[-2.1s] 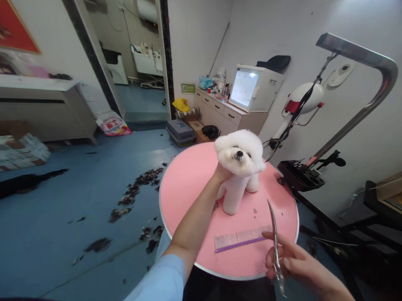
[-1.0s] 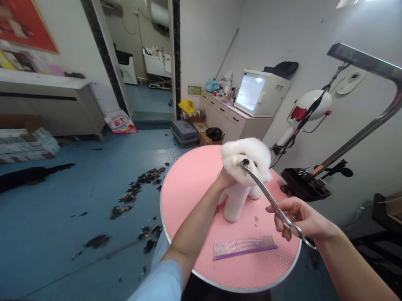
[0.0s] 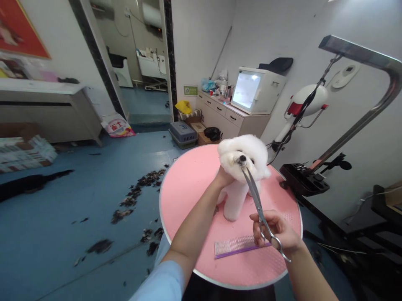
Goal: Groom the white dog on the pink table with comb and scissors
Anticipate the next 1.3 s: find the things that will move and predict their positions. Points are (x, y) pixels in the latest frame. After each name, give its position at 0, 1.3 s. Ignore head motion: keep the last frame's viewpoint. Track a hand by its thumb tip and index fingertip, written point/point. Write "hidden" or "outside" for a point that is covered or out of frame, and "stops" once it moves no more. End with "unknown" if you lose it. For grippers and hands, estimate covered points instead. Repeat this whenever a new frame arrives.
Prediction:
right hand: (270, 250)/(250, 219) (253, 259)/(245, 247)

